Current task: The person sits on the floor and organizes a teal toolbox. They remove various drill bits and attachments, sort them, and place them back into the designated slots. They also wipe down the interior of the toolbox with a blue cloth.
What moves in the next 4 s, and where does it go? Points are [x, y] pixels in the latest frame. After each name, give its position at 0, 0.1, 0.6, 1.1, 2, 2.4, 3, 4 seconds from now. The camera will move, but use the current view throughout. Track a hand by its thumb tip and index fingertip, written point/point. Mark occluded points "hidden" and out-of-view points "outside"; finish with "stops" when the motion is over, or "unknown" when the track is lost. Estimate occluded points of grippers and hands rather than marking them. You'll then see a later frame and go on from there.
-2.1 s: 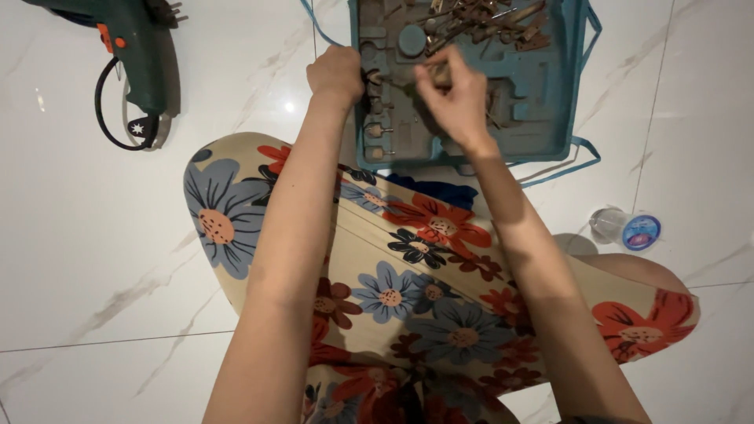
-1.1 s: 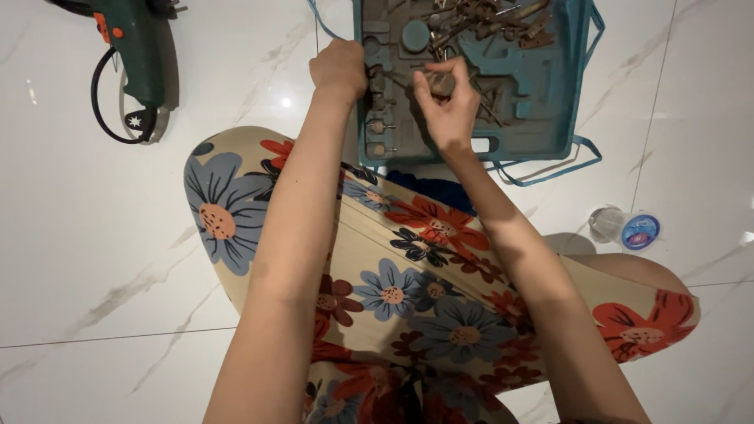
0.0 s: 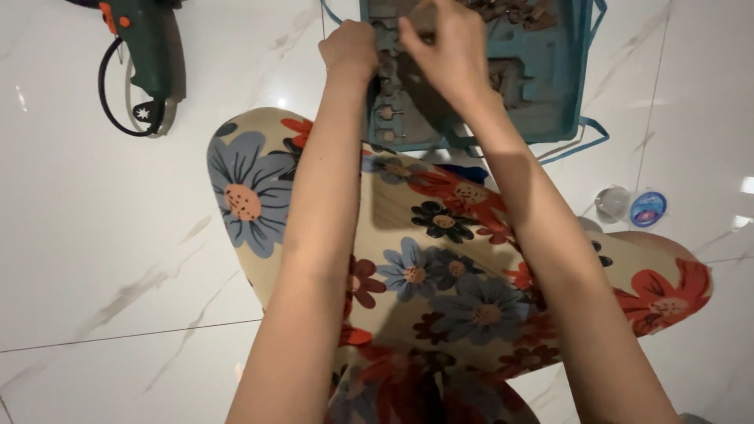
screwdriver with olive-brown handle: [422, 24] [439, 26] [434, 64] [428, 46] [486, 83] [444, 83] [452, 101] [513, 63]
left hand: [365, 56]/[365, 41] [367, 54]/[365, 40] [366, 56]/[366, 44] [363, 59]/[363, 50] [386, 64]/[367, 60] [390, 65]/[382, 68] [387, 69]/[382, 71] [380, 68]/[384, 73]
right hand: [403, 19]/[417, 11] [418, 27]/[432, 21] [418, 55]/[432, 56] [415, 40]/[432, 49] [473, 75]/[481, 70] [428, 83]/[440, 70] [439, 89]/[447, 69] [501, 47]/[506, 52]

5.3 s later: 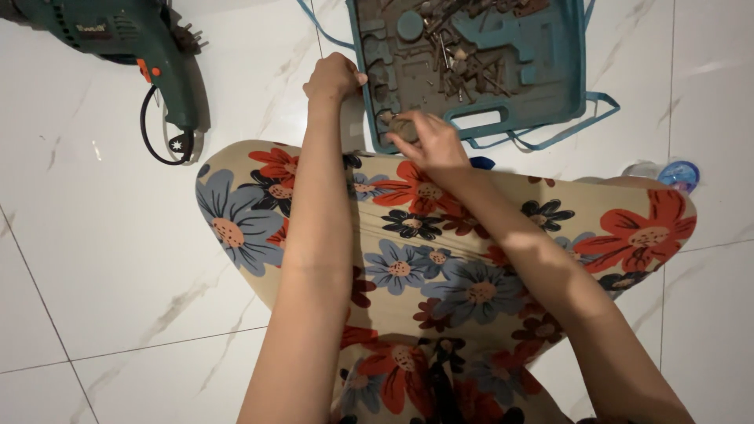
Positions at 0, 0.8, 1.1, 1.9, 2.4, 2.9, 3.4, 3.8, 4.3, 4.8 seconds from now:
screwdriver with olive-brown handle: [403, 127] [421, 119] [428, 117] [466, 98] [416, 120] [398, 116] [546, 90] [548, 96] [548, 88] [548, 87]
left hand: [360, 79]/[359, 83] [361, 74]/[355, 82] [362, 76]/[358, 80] [362, 75]/[357, 78] [359, 79]/[357, 80] [361, 78]/[362, 84] [363, 76]/[356, 73] [410, 91]/[400, 64] [410, 112]/[403, 100] [443, 97]/[425, 95]
right hand: [390, 138]/[399, 119] [421, 129]/[405, 115] [408, 122]/[420, 105] [445, 96]/[457, 86] [399, 126]/[409, 111] [392, 125]/[397, 105] [560, 77]/[563, 84] [570, 87]/[557, 94] [572, 82]/[551, 87] [573, 80]/[553, 87]

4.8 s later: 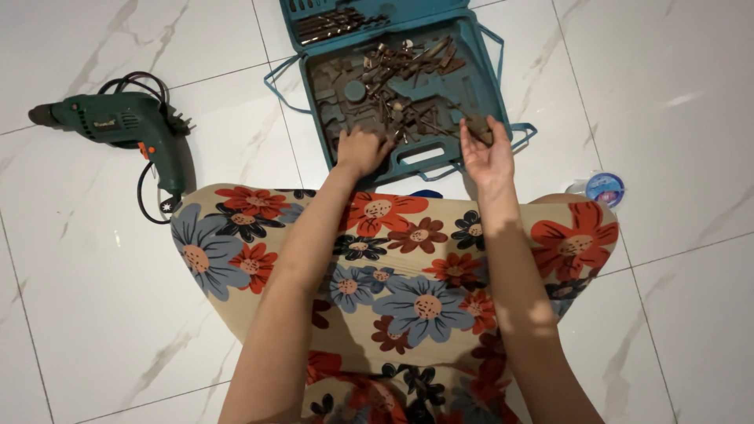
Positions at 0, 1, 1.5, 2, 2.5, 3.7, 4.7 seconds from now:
screwdriver with olive-brown handle: [474, 124] [387, 151] [383, 167] stops
left hand: [392, 141]/[380, 142] [338, 148]/[295, 131] [343, 147]/[295, 118] stops
right hand: [489, 116]/[479, 124] [374, 161]/[387, 142] [374, 171]/[384, 164] [373, 177]/[381, 166] [371, 178]/[378, 164] [373, 172]/[382, 158] [366, 168]/[378, 162]

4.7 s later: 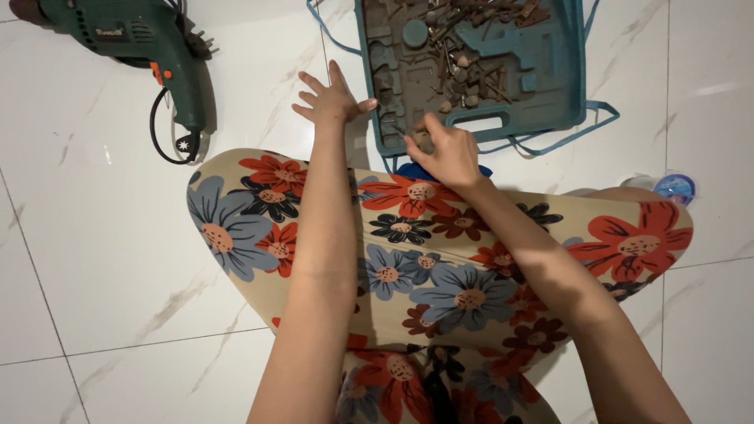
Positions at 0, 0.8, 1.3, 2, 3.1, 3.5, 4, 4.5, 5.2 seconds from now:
screwdriver with olive-brown handle: [421, 139] [409, 152] [424, 139] [406, 122] [433, 119] [497, 78] [547, 80] stops
blue cloth: [419, 172] [419, 172] [419, 172] [419, 172] [419, 172] [419, 172] [419, 172] [419, 193] [383, 108]
left hand: [375, 104]/[328, 63] [375, 104]/[328, 63] [375, 104]/[328, 63] [374, 105]/[327, 63] [376, 104]/[328, 63] [375, 104]/[325, 64] [376, 103]/[337, 69] [378, 112]/[360, 99] [323, 29]/[323, 18]
right hand: [407, 136]/[423, 132] [404, 157]/[393, 131] [416, 138]/[413, 115] [408, 138]/[398, 101] [427, 119]/[428, 96] [490, 89]/[508, 53] [462, 142]/[456, 137] [423, 211]/[427, 203] [364, 27]/[384, 28]

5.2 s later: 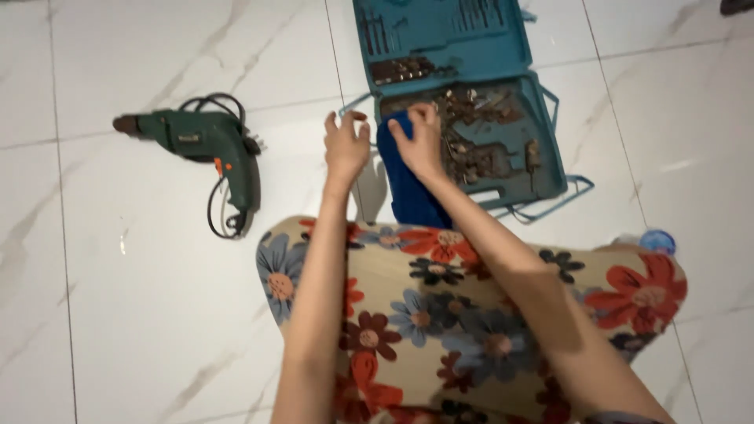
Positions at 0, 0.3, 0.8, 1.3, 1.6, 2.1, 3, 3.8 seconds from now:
blue cloth: [410, 177] [400, 181] [429, 200] [550, 211] [481, 232] [477, 220] [461, 179] [417, 153]
left hand: [363, 124]/[361, 117] [365, 122]/[363, 116] [378, 123]/[373, 118] [386, 176]/[373, 182] [408, 190]/[393, 190] [393, 189]/[385, 179] [393, 189]/[386, 184] [388, 192]/[385, 186]
right hand: [392, 122]/[405, 123] [367, 151]/[372, 114] [416, 233]/[407, 217] [565, 172]/[560, 150] [480, 221]/[473, 189] [474, 208]/[464, 183] [411, 197]/[402, 177] [398, 146]/[398, 126]

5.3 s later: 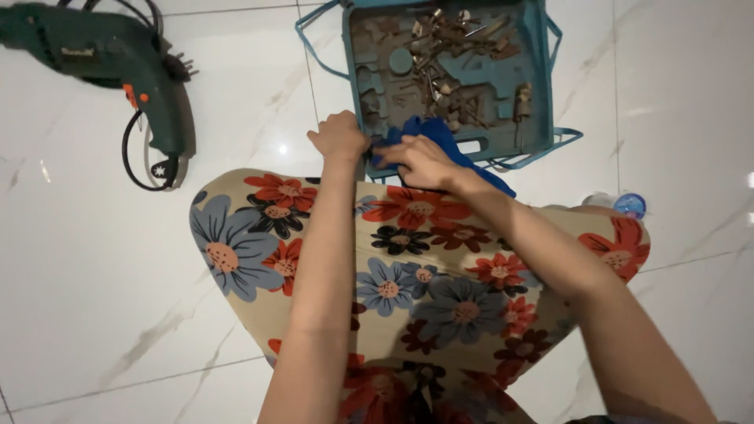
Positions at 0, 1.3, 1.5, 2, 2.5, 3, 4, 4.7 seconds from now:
screwdriver with olive-brown handle: [522, 106] [522, 106] [522, 106] [522, 106] [524, 97] [527, 87] [403, 113] [403, 121]
blue cloth: [438, 144] [477, 182] [472, 191] [492, 203] [482, 182] stops
left hand: [358, 136]/[353, 127] [356, 142]/[355, 130] [361, 143]/[357, 130] [355, 153]/[351, 141] [357, 117]/[332, 110] [349, 83]/[349, 52] [284, 44]/[294, 30] [301, 58]/[306, 33]
right hand: [401, 166]/[383, 163] [418, 174]/[415, 165] [445, 204]/[440, 197] [441, 208]/[438, 189] [525, 107]/[542, 102] [525, 94]/[522, 92] [394, 130]/[401, 113] [389, 138]/[394, 118]

